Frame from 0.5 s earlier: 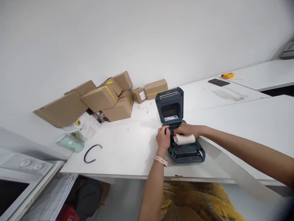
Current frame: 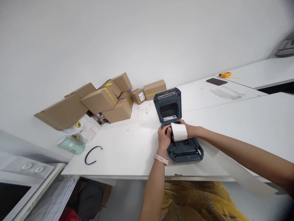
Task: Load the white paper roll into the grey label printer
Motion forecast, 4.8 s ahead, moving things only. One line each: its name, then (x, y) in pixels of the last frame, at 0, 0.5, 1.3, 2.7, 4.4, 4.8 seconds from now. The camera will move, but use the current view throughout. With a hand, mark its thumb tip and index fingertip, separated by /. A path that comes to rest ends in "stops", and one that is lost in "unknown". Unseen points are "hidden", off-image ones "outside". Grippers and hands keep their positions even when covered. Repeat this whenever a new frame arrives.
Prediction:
left hand: (169, 127)/(170, 126) (177, 144)/(178, 137) (189, 164)/(195, 165) (187, 168)/(194, 168) (194, 160)/(195, 174) (194, 165)/(197, 180)
right hand: (172, 134)/(170, 131) (172, 137)/(171, 136) (173, 98)/(168, 98) (195, 151)/(189, 139) unknown

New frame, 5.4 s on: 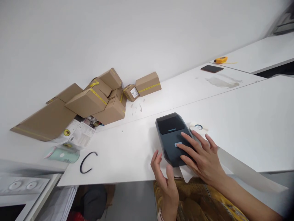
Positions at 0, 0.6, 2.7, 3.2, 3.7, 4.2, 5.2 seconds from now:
large white paper roll with blue-marked core: (198, 129) (198, 129) (198, 129) (198, 129) (198, 129) (198, 129) (170, 132)
left hand: (165, 164)/(161, 154) (170, 157)/(158, 143) (162, 130)/(156, 123) (162, 130)/(157, 123) (162, 130)/(158, 123) (162, 130)/(161, 124) (161, 132)/(163, 129)
right hand: (181, 154)/(177, 145) (197, 152)/(197, 133) unknown

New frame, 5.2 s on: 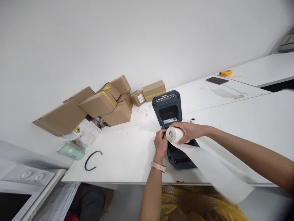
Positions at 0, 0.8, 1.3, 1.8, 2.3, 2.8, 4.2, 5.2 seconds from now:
grey label printer: (178, 138) (178, 137) (178, 137) (178, 138) (178, 138) (177, 137) (181, 142) (183, 145)
left hand: (165, 135)/(168, 132) (168, 134)/(168, 132) (172, 136)/(168, 132) (172, 136)/(168, 132) (159, 152)/(158, 149) (195, 175)/(198, 179) (176, 152)/(164, 143) (175, 169)/(171, 167)
right hand: (179, 143)/(170, 131) (175, 144)/(167, 132) (175, 144)/(167, 133) (175, 144)/(167, 133) (173, 134)/(167, 127) (172, 86)/(166, 92) (195, 150)/(195, 138) (202, 157)/(196, 142)

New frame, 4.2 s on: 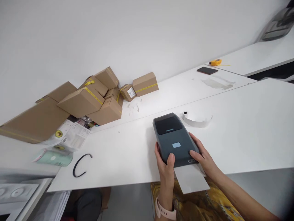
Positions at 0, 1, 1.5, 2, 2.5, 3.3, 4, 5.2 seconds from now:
grey label printer: (175, 140) (176, 143) (176, 142) (174, 141) (174, 142) (174, 136) (171, 133) (173, 135)
large white paper roll with blue-marked core: hidden hidden hidden hidden hidden hidden (171, 134) (191, 130)
left hand: (170, 152)/(157, 142) (169, 170)/(165, 167) (195, 181)/(192, 187) (197, 195)/(199, 193) (161, 177)/(173, 180) (149, 148)/(147, 136) (159, 130)/(156, 125) (158, 130)/(151, 124)
right hand: (190, 148)/(189, 134) (197, 155)/(190, 139) (197, 154)/(189, 144) (181, 156)/(175, 148) (191, 158)/(183, 144) (192, 140)/(184, 119) (172, 88)/(172, 80) (198, 142)/(182, 125)

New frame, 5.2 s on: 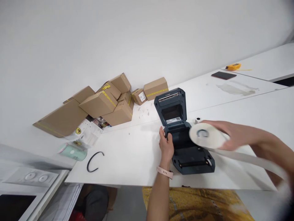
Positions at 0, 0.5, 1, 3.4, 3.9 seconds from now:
small white paper roll with black core: (198, 121) (198, 121) (198, 121) (181, 136) (183, 144)
large white paper roll with blue-marked core: (205, 136) (216, 144) (206, 135) stops
left hand: (169, 133)/(162, 127) (169, 134)/(163, 127) (169, 133)/(162, 127) (180, 153)/(181, 144) (194, 177)/(202, 180)
right hand: (212, 149)/(194, 130) (213, 151)/(205, 135) (217, 140)/(214, 131) unknown

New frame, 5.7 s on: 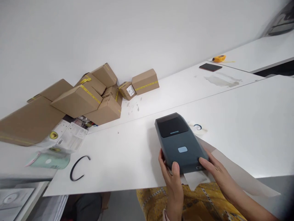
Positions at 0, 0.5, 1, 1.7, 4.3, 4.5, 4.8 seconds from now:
grey label printer: (180, 143) (179, 142) (179, 143) (178, 143) (177, 138) stops
small white paper roll with black core: hidden hidden hidden hidden hidden (177, 135) (204, 128)
left hand: (172, 160)/(161, 149) (171, 175)/(174, 176) (199, 179)/(198, 192) (165, 171)/(156, 157) (160, 130)/(152, 121) stops
right hand: (198, 155)/(194, 143) (218, 157)/(197, 144) unknown

